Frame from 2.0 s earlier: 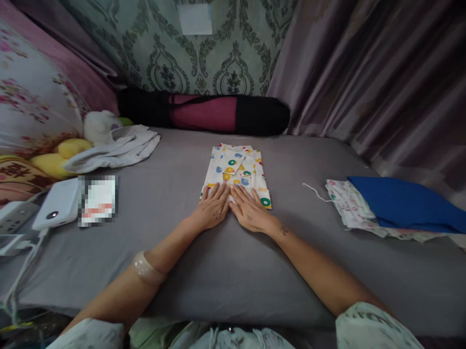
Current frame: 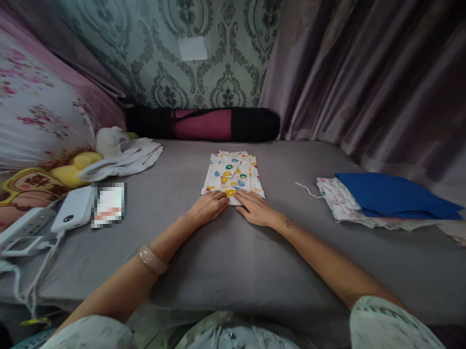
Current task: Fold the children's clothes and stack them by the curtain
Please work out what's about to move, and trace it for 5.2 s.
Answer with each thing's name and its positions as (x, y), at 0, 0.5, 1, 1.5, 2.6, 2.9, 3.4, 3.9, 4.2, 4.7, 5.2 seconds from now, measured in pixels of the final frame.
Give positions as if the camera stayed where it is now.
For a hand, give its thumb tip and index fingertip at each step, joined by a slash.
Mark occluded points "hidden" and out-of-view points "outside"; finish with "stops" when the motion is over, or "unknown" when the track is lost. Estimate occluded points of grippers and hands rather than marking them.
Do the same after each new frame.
white children's garment with colorful letters: (233, 176) (233, 175) (234, 188) (236, 191) (235, 183) stops
left hand: (229, 205)/(230, 203) (217, 199)/(222, 196) (198, 215)/(217, 207) (206, 195)/(208, 193) (210, 174)/(209, 173) (210, 172)/(207, 174) (215, 170)/(210, 168) (229, 182)/(228, 171) (229, 179)/(223, 170) (227, 179)/(219, 170) (229, 178)/(217, 173)
right hand: (236, 209)/(232, 195) (261, 197)/(246, 189) (272, 213)/(251, 205) (266, 192)/(263, 194) (258, 170)/(259, 172) (257, 171)/(260, 173) (256, 167)/(258, 169) (231, 179)/(229, 170) (235, 176)/(238, 169) (247, 176)/(251, 169) (247, 177)/(252, 171)

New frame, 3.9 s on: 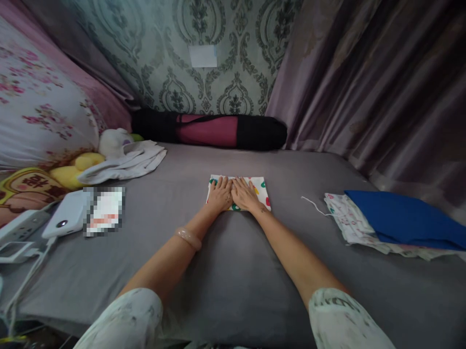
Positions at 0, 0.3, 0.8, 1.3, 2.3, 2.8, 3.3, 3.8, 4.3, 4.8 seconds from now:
left hand: (232, 192)/(231, 181) (232, 189)/(227, 179) (230, 189)/(222, 179) (232, 188)/(220, 181) (226, 192)/(222, 183) (226, 194)/(222, 185) (225, 193)/(221, 185) (223, 192)/(221, 183) (216, 192)/(219, 183) (210, 188)/(214, 181)
right hand: (234, 189)/(233, 180) (238, 187)/(242, 178) (251, 187)/(255, 179) (251, 188)/(256, 181) (251, 185)/(256, 177) (248, 187)/(254, 179) (234, 186)/(238, 177) (232, 186)/(236, 178) (225, 188)/(230, 179) (218, 184)/(222, 176)

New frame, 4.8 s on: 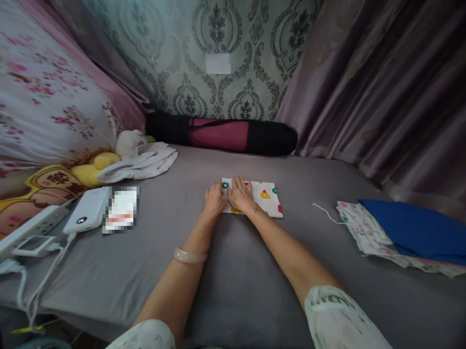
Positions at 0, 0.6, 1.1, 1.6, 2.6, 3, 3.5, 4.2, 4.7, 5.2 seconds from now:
left hand: (221, 191)/(224, 184) (206, 188)/(208, 181) (206, 189)/(208, 181) (207, 188)/(209, 182) (211, 188)/(213, 183) (218, 188)/(221, 184) (243, 191)/(244, 184) (239, 186)/(239, 183) (234, 180)/(233, 178) (235, 176)/(233, 170)
right hand: (229, 188)/(233, 180) (221, 187)/(225, 179) (218, 188)/(222, 180) (217, 194)/(221, 184) (248, 188)/(251, 179) (252, 195)/(254, 186) (254, 190)/(256, 182) (257, 189)/(258, 183) (261, 185)/(259, 183) (269, 180)/(267, 179)

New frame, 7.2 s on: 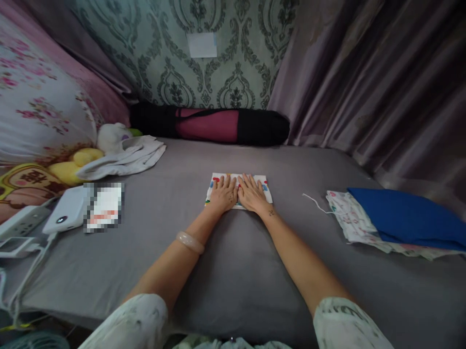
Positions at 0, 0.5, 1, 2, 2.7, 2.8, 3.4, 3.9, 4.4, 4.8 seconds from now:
left hand: (237, 189)/(234, 179) (239, 184)/(236, 176) (237, 183)/(231, 175) (226, 182)/(220, 176) (241, 190)/(233, 181) (241, 190)/(232, 181) (215, 176)/(217, 169) (199, 175)/(203, 167) (201, 176)/(204, 168) (219, 176)/(223, 169)
right hand: (241, 189)/(239, 177) (242, 186)/(243, 177) (246, 184)/(253, 176) (253, 184)/(258, 177) (244, 188)/(247, 178) (244, 188)/(247, 179) (229, 183)/(233, 174) (226, 183)/(230, 175) (209, 186)/(213, 176) (228, 180)/(230, 171)

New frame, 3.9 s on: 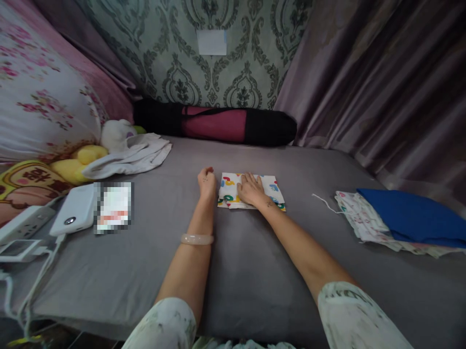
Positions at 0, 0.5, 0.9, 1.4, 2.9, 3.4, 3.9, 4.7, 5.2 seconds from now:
white children's garment with colorful letters: (250, 191) (250, 191) (250, 191) (250, 191) hidden (250, 190) (339, 190) (426, 212) (405, 215)
left hand: (210, 175)/(213, 167) (211, 175)/(214, 168) (230, 177)/(233, 169) (249, 188)/(245, 179) unknown
right hand: (237, 183)/(240, 175) (220, 186)/(222, 176) (240, 180)/(240, 171) (252, 187)/(250, 177) unknown

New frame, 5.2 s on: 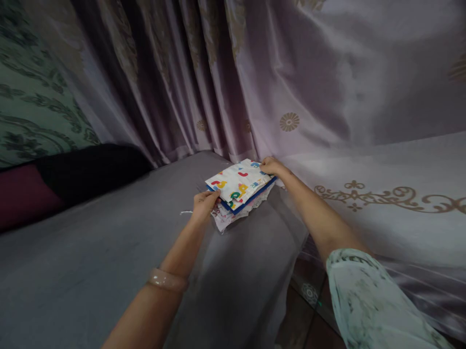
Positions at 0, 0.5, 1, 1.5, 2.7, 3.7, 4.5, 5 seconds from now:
left hand: (222, 190)/(221, 197) (234, 182)/(223, 174) (244, 193)/(228, 178) (232, 200)/(218, 185) (41, 333)/(48, 303) unknown
right hand: (260, 168)/(261, 169) (244, 162)/(241, 158) (237, 173)/(236, 169) (236, 173)/(236, 166) (152, 227)/(143, 218) (49, 326)/(47, 314) (49, 324)/(43, 315) (51, 323)/(44, 315)

